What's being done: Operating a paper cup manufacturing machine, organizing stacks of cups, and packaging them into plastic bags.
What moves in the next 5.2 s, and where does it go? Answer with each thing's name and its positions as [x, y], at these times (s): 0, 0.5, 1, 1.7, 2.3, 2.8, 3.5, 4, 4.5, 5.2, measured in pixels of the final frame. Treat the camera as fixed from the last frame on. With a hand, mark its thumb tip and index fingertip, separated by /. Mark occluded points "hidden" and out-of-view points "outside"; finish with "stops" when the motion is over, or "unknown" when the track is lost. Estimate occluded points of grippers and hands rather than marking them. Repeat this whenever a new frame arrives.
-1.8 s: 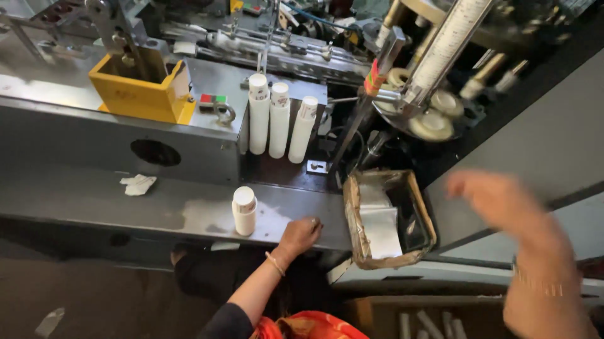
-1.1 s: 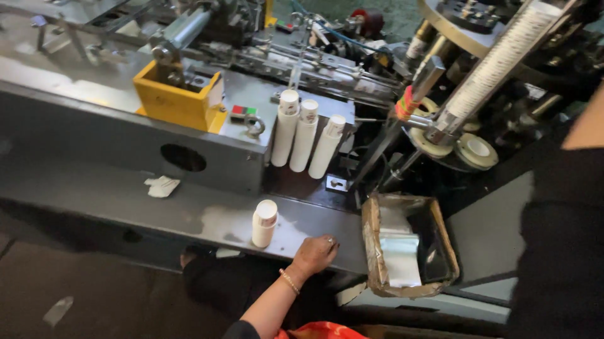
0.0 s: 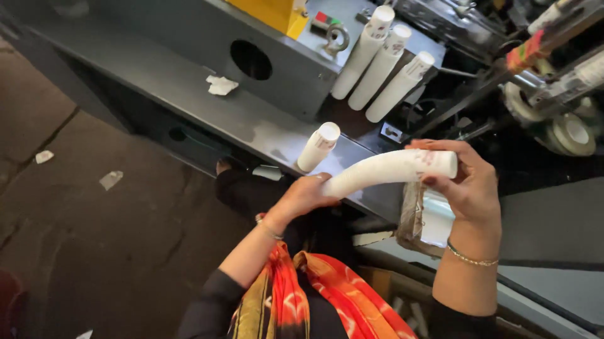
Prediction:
white paper cup stack: [389, 168] [378, 165] [372, 157] [362, 163] [353, 155] [353, 158] [342, 126] stops
white paper cup stack: [399, 88] [399, 88] [399, 88] [399, 88] [399, 88] [399, 88] [399, 88] [416, 91] [398, 160] [383, 161]
left hand: [338, 197]/[333, 180] [369, 188]/[357, 163] [378, 173]/[375, 141] [345, 187]/[339, 166] [316, 178]/[312, 181] [326, 178]/[333, 169] [338, 197]/[335, 193] [345, 191]/[338, 193] [369, 192]/[369, 169] [356, 189]/[351, 172]
right hand: [424, 176]/[427, 148] [382, 172]/[399, 145] [413, 161]/[420, 133] [356, 177]/[367, 151] [349, 166]/[365, 146] [354, 171]/[373, 148] [449, 76]/[498, 52] [420, 84]/[453, 60] [380, 163]/[403, 139] [361, 170]/[381, 150]

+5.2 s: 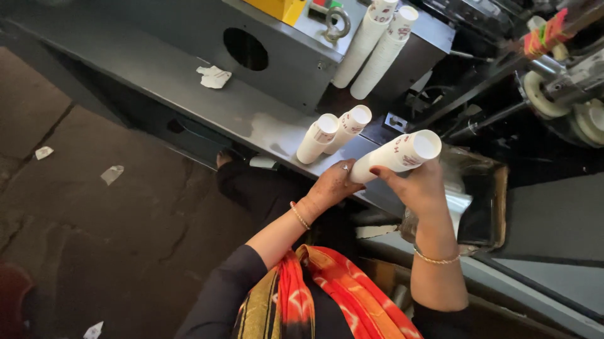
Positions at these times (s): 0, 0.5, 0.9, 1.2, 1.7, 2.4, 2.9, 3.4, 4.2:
white paper cup stack: [392, 157] [365, 153] [368, 154] [371, 154] [345, 156] [381, 141] stops
white paper cup stack: [384, 54] [384, 54] [384, 54] [384, 54] [384, 54] [384, 54] [384, 54] [403, 37] [412, 172]
left hand: [365, 188]/[360, 169] [328, 181]/[313, 181] [324, 185]/[324, 178] [330, 179]/[339, 169] [325, 182]/[331, 173] [323, 186]/[325, 181] [306, 195]/[309, 189] [307, 184]/[311, 179] [327, 153]/[328, 146]
right hand: [374, 171]/[395, 150] [355, 169]/[372, 145] [363, 172]/[376, 149] [363, 173]/[377, 148] [402, 166]/[416, 151] [342, 185]/[352, 167] [407, 131]/[404, 130] [376, 70]/[399, 54] [364, 183]/[371, 162]

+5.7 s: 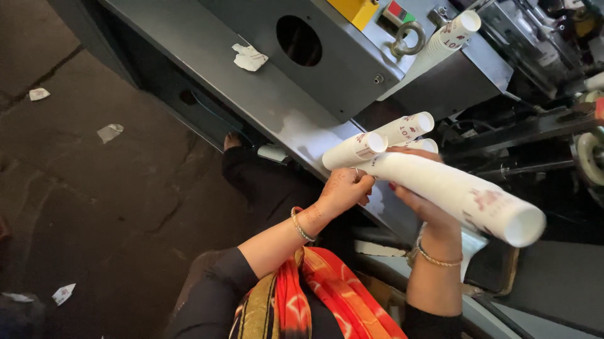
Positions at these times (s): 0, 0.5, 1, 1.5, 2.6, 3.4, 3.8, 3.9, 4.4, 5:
white paper cup stack: [448, 191] [442, 210] [379, 174] [385, 173] [397, 151] stops
short white paper cup stack: [368, 168] [386, 157] [418, 114] stops
clear plastic bag: hidden hidden hidden hidden hidden [481, 218] [446, 241] [447, 244] [456, 229] [379, 256]
left hand: [371, 179]/[369, 192] [362, 187]/[357, 184] [334, 184]/[332, 184] [362, 179]/[353, 185] [369, 195]/[362, 202] [393, 200]/[382, 209] [446, 218]/[445, 207] [446, 226]/[447, 217] [420, 246]/[415, 245] [373, 207]/[364, 209]
right hand: [396, 185]/[404, 155] [386, 209]/[395, 194] [349, 192]/[360, 176] [383, 192]/[389, 176] [432, 180]/[449, 176] [505, 204]/[508, 196] [468, 244]/[466, 239] [454, 242]/[453, 236] [480, 217]/[485, 222] [476, 204]/[474, 197]

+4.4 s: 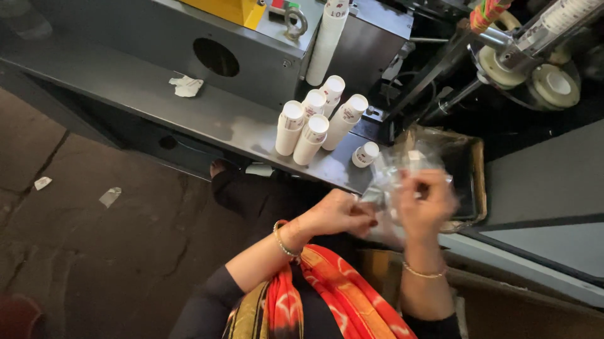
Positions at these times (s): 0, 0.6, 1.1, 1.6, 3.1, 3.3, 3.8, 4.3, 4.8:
white paper cup stack: [344, 121] [344, 121] [328, 163] [333, 162] [326, 215] [327, 230] [327, 247] hidden hidden
clear plastic bag: [394, 193] [343, 240] [329, 237] [348, 235] [324, 227] [325, 235] [324, 250] hidden hidden
left hand: [370, 218]/[368, 219] [325, 197]/[319, 201] [314, 221]/[313, 218] [338, 220]/[353, 199] [318, 181]/[318, 176] [328, 170]/[332, 165] [355, 229]/[351, 214] [358, 196]/[358, 197] [337, 190]/[337, 193]
right hand: [409, 174]/[413, 178] [383, 163]/[384, 159] [338, 162]/[350, 148] [345, 234]/[346, 217] [337, 172]/[338, 169] [330, 197]/[329, 193] [351, 243]/[364, 230] [466, 191]/[465, 188] [429, 156]/[430, 150]

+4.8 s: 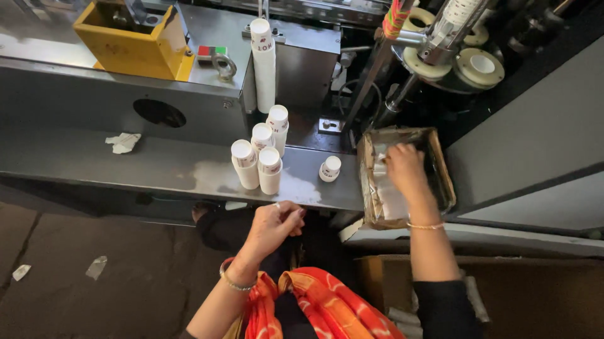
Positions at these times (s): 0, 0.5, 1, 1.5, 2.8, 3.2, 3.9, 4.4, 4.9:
white paper cup stack: [277, 125] [277, 125] [277, 125] [284, 137] [274, 188] [274, 188] [274, 188] [274, 188] [309, 205]
clear plastic bag: [387, 174] [365, 234] [340, 245] [311, 256] [345, 257] [313, 271] [325, 263] [321, 257] [325, 186]
left hand: [302, 211]/[304, 214] [336, 240]/[341, 235] [289, 223]/[290, 225] [282, 235]/[274, 240] [297, 221]/[300, 223] [304, 236]/[300, 236] [288, 234]/[291, 235] [308, 247]/[306, 245] [291, 213]/[293, 210]
right hand: [389, 162]/[388, 156] [386, 213]/[386, 210] [357, 209]/[347, 209] [297, 139]/[296, 124] [437, 263]/[398, 254] [320, 247]/[318, 244] [313, 238]/[313, 240] [310, 217]/[312, 219] [319, 192]/[317, 187]

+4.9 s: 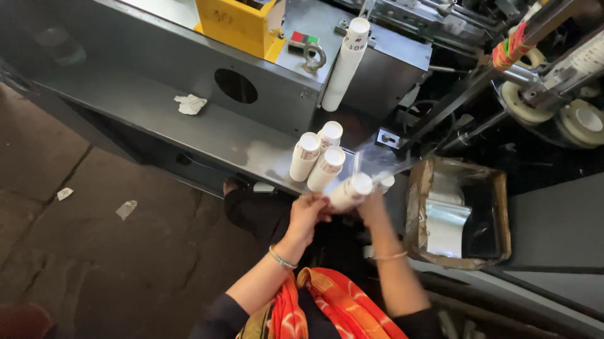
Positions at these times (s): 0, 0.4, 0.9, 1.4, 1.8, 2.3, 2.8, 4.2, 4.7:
white paper cup stack: [349, 193] [337, 249] [327, 262] [471, 300] hidden hidden hidden hidden hidden
clear plastic bag: [363, 177] [334, 254] [323, 265] [471, 300] hidden hidden hidden hidden hidden
clear plastic bag: hidden hidden hidden hidden [437, 166] [419, 220] [373, 231] [365, 260] [387, 169]
left hand: [327, 198]/[328, 195] [335, 189]/[337, 185] [354, 238]/[349, 225] [342, 202]/[344, 204] [327, 200]/[331, 202] [356, 198]/[356, 195] [363, 212]/[359, 219] [349, 233]/[345, 236] [320, 165]/[325, 164]
right hand: [356, 181]/[355, 176] [352, 198]/[349, 197] [359, 238]/[365, 227] [467, 240]/[467, 235] [426, 174]/[423, 167] [445, 188]/[439, 188] [376, 227]/[377, 223] [352, 217]/[353, 217] [354, 150]/[351, 144]

